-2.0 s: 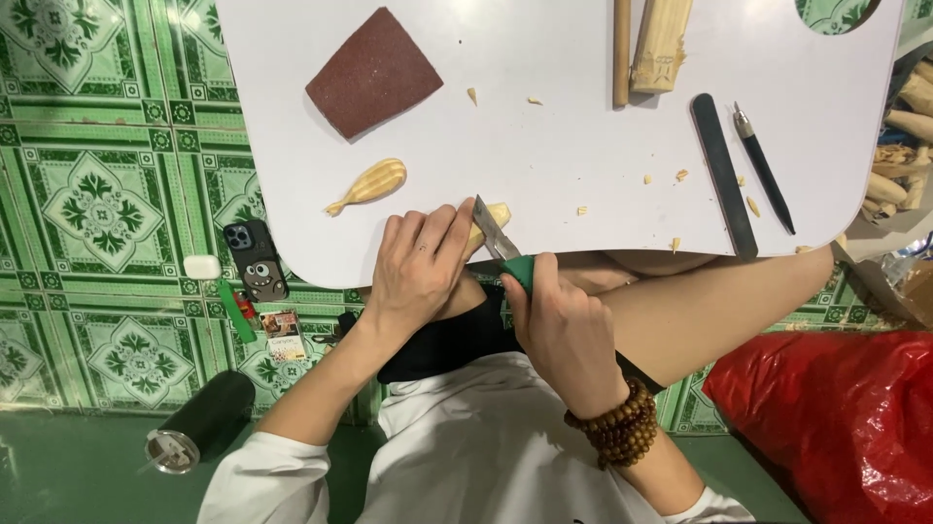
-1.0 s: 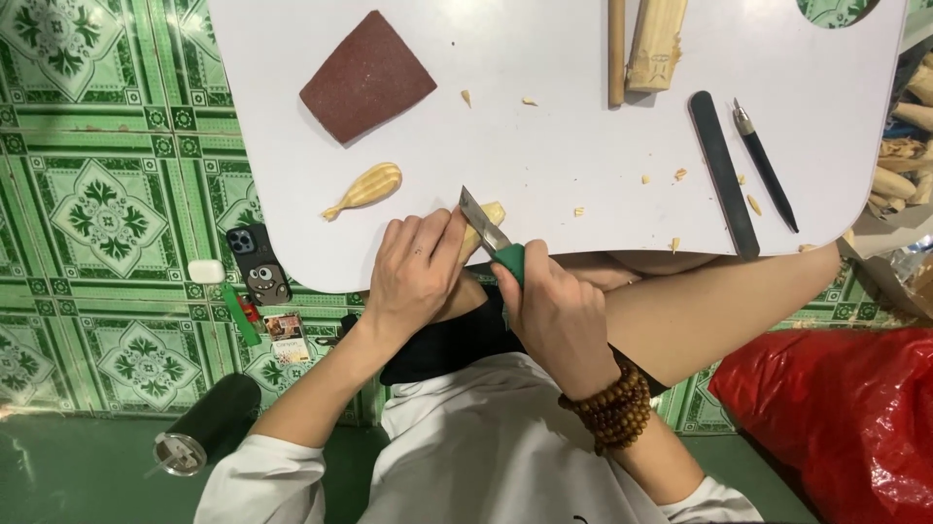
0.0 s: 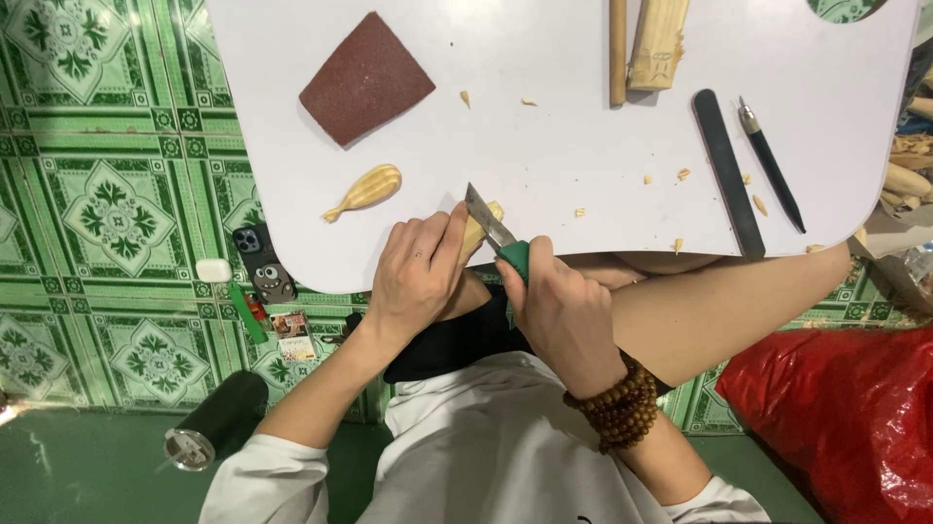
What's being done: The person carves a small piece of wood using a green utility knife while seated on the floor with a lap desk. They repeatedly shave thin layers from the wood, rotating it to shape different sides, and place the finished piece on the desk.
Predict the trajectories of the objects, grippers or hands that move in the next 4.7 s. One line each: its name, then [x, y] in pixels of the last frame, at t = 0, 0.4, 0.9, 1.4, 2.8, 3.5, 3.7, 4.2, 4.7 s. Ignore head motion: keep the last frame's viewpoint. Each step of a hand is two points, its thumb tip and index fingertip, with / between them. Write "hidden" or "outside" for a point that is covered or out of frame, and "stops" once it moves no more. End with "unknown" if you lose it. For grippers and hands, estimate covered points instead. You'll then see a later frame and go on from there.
green utility knife: [506, 246] [512, 247] [544, 261] [535, 281] [544, 265] [522, 257] [530, 261] [544, 262] [537, 267]
small pale wood piece with a tapered end: [475, 233] [474, 233] [480, 230] [490, 251] [488, 253] [470, 258] [479, 258] [481, 250] [478, 247]
left hand: [475, 239]/[465, 206] [478, 238]/[466, 204] [491, 253]/[468, 205] [501, 263]/[485, 230] [503, 254]/[478, 234] [489, 264]/[460, 238] [494, 266]/[469, 233] [500, 257]/[478, 230] [494, 255]/[468, 227]
right hand: [497, 266]/[538, 278] [500, 268]/[546, 277] [534, 285]/[557, 294] [539, 302]/[547, 297] [539, 290]/[577, 294] [521, 283]/[553, 271] [530, 287]/[564, 279] [544, 285]/[569, 288] [537, 287]/[556, 291]

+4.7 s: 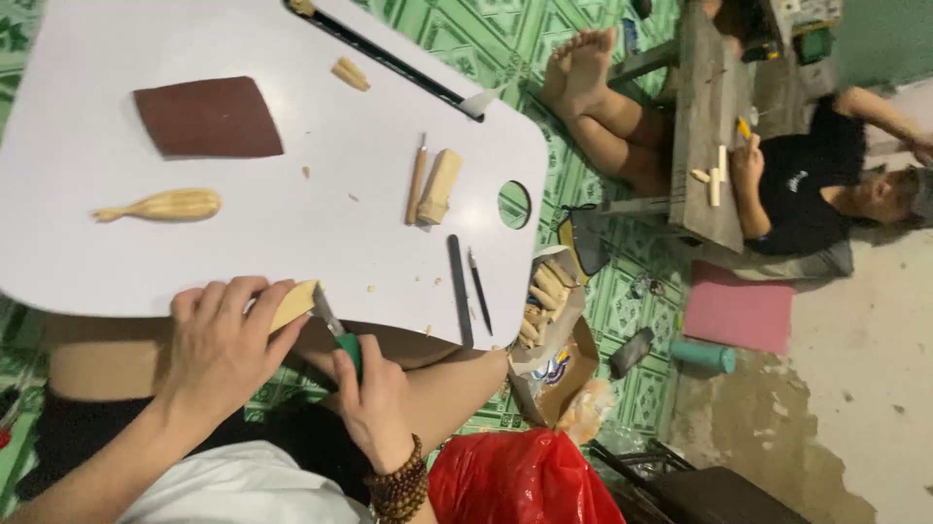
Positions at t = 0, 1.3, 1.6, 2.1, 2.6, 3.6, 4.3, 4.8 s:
green utility knife: [341, 335] [330, 330] [319, 321] [316, 323] [313, 317] [330, 296] [369, 333] [367, 337]
small pale wood piece with a tapered end: [290, 306] [298, 276] [302, 274] [292, 279] [289, 283] [288, 283] [286, 278] [305, 297]
left hand: [304, 317]/[287, 286] [285, 290]/[305, 267] [288, 284]/[310, 260] [288, 290]/[296, 266] [284, 290]/[292, 271] [284, 292]/[291, 269] [293, 286]/[287, 254] [308, 304]/[303, 272]
right hand: [340, 351]/[350, 361] [333, 349]/[323, 348] [323, 337]/[314, 338] [316, 339]/[312, 340] [307, 335]/[321, 332] [318, 312]/[343, 313] [367, 352]/[368, 348] [366, 355]/[363, 352]

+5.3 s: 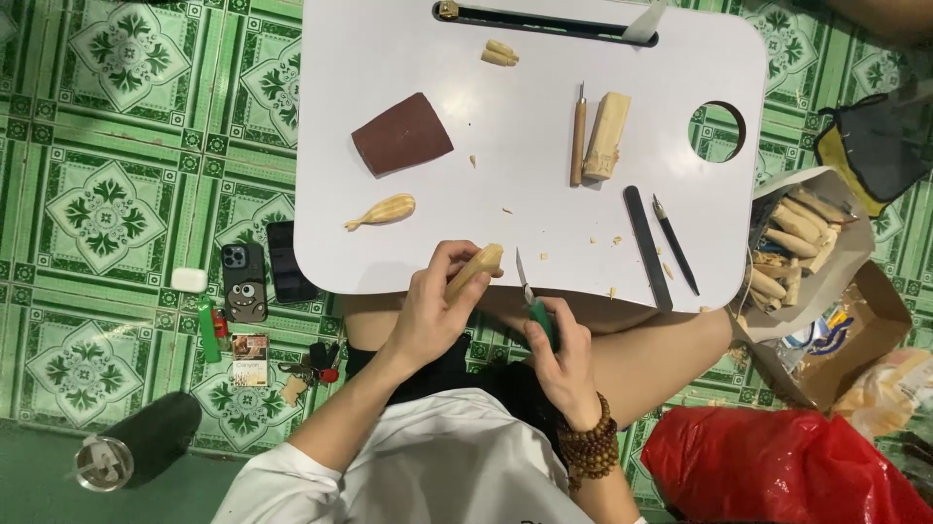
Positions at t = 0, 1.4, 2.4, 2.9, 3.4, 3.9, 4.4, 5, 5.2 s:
green utility knife: [532, 301] [526, 306] [622, 249] [616, 255] [525, 305] [524, 307] [528, 300] [518, 314] [516, 314]
small pale wood piece with a tapered end: [477, 269] [487, 283] [477, 241] [480, 252] [495, 269] [494, 272] [487, 284] stops
left hand: [486, 277]/[483, 257] [514, 307]/[484, 266] [490, 253]/[472, 207] [496, 268]/[484, 218] [485, 299]/[504, 250] [514, 311]/[499, 245] [519, 303]/[502, 257] [516, 322]/[498, 250] [514, 320]/[496, 258]
right hand: [531, 321]/[526, 314] [515, 322]/[535, 307] [623, 264]/[598, 270] [617, 270]/[594, 271] [519, 322]/[538, 299] [515, 324]/[542, 303] [516, 316]/[543, 297] [513, 333]/[532, 310] [512, 333]/[534, 310]

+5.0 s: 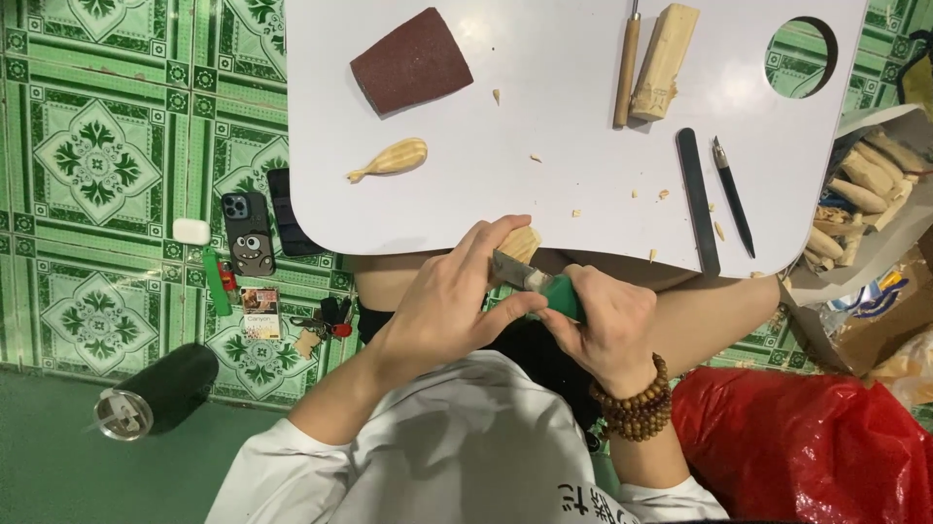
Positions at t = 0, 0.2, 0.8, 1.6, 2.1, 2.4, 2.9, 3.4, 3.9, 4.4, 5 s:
green utility knife: [544, 284] [541, 284] [542, 274] [542, 281] [549, 271] [545, 271] [536, 274] [536, 273] [535, 259] [531, 272] [529, 265]
small pale wood piece with a tapered end: [515, 249] [513, 251] [498, 253] [507, 247] [501, 252] [506, 240] [509, 241] [511, 244] [498, 259] [507, 240] [506, 237]
left hand: [545, 302]/[526, 214] [542, 297]/[523, 224] [539, 284]/[513, 231] [536, 291]/[514, 221] [539, 274]/[516, 227] [545, 275]/[517, 210] [546, 300]/[516, 210] [545, 302]/[513, 223] [548, 279]/[522, 234] [554, 296]/[512, 209] [547, 289]/[513, 212]
right hand: [538, 307]/[560, 279] [537, 307]/[563, 280] [533, 298]/[562, 272] [533, 302]/[560, 275] [537, 290]/[568, 268] [539, 291]/[562, 267] [527, 295]/[558, 270] [524, 295]/[563, 272] [538, 256]/[567, 266] [529, 293]/[561, 273] [538, 271]/[566, 270]

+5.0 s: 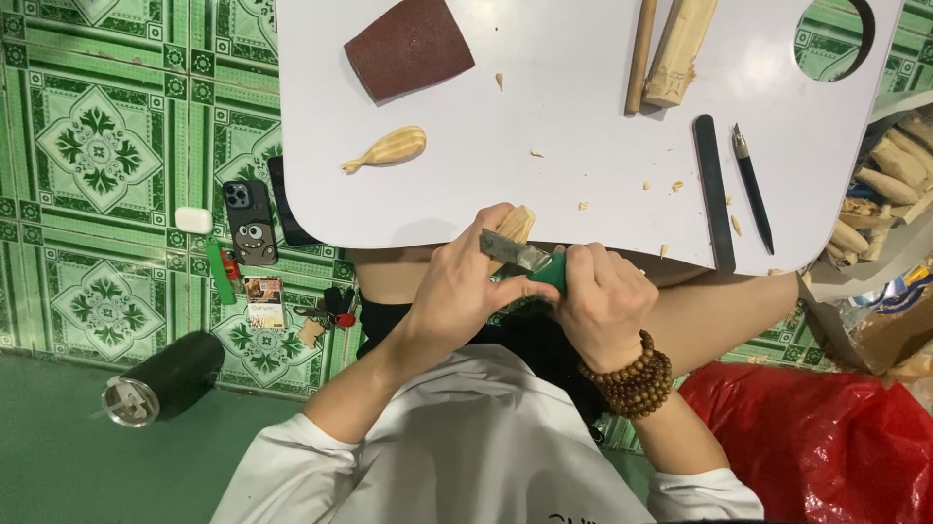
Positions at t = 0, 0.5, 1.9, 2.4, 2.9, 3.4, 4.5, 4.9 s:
green utility knife: [535, 262] [551, 246] [543, 264] [543, 273] [553, 247] [602, 250] [560, 258] [548, 224]
small pale wood piece with a tapered end: [510, 233] [501, 250] [511, 246] [511, 244] [512, 260] [514, 251] [528, 230] [515, 204]
left hand: [553, 288]/[518, 207] [558, 286]/[516, 219] [569, 293]/[518, 242] [566, 308]/[514, 229] [556, 274]/[514, 241] [545, 268]/[528, 224] [567, 281]/[533, 200] [561, 257]/[520, 171]
right hand: [543, 269]/[574, 267] [557, 248]/[577, 253] [546, 275]/[576, 266] [550, 261]/[572, 268] [548, 266]/[579, 249] [603, 253]/[610, 271] [548, 270]/[583, 264] [555, 240]/[577, 234]

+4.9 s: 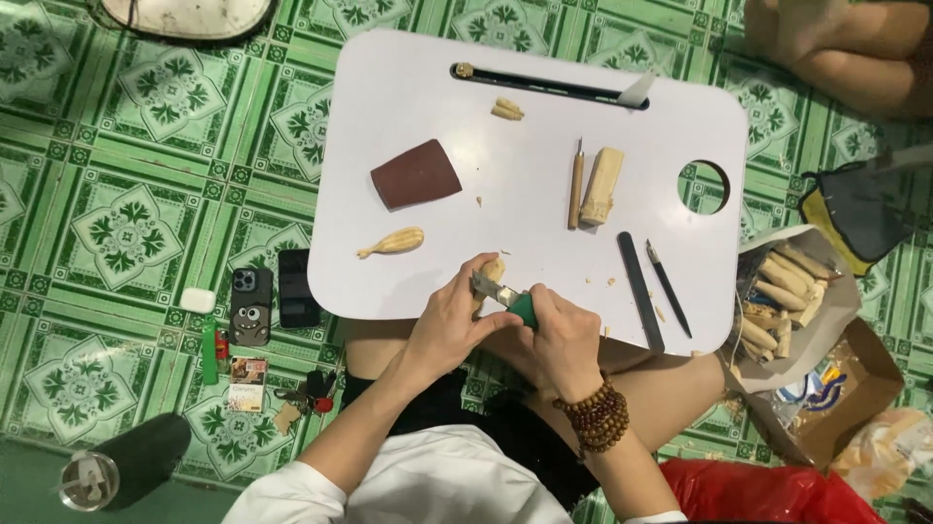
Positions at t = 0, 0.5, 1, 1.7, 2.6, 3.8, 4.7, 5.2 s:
green utility knife: [513, 301] [499, 276] [506, 266] [503, 284] stops
small pale wood piece with a tapered end: [488, 279] [474, 264] [473, 269] [480, 265] stops
left hand: [523, 319]/[492, 257] [510, 292]/[480, 251] [512, 282]/[484, 260] [512, 301]/[483, 247] [513, 297]/[483, 237] [513, 305]/[482, 248] stops
right hand: [519, 314]/[536, 310] [512, 300]/[525, 283] [508, 279]/[526, 274] [504, 295]/[529, 286] [508, 294]/[531, 290] [514, 303]/[532, 299] [506, 301]/[532, 298] [506, 299]/[534, 297]

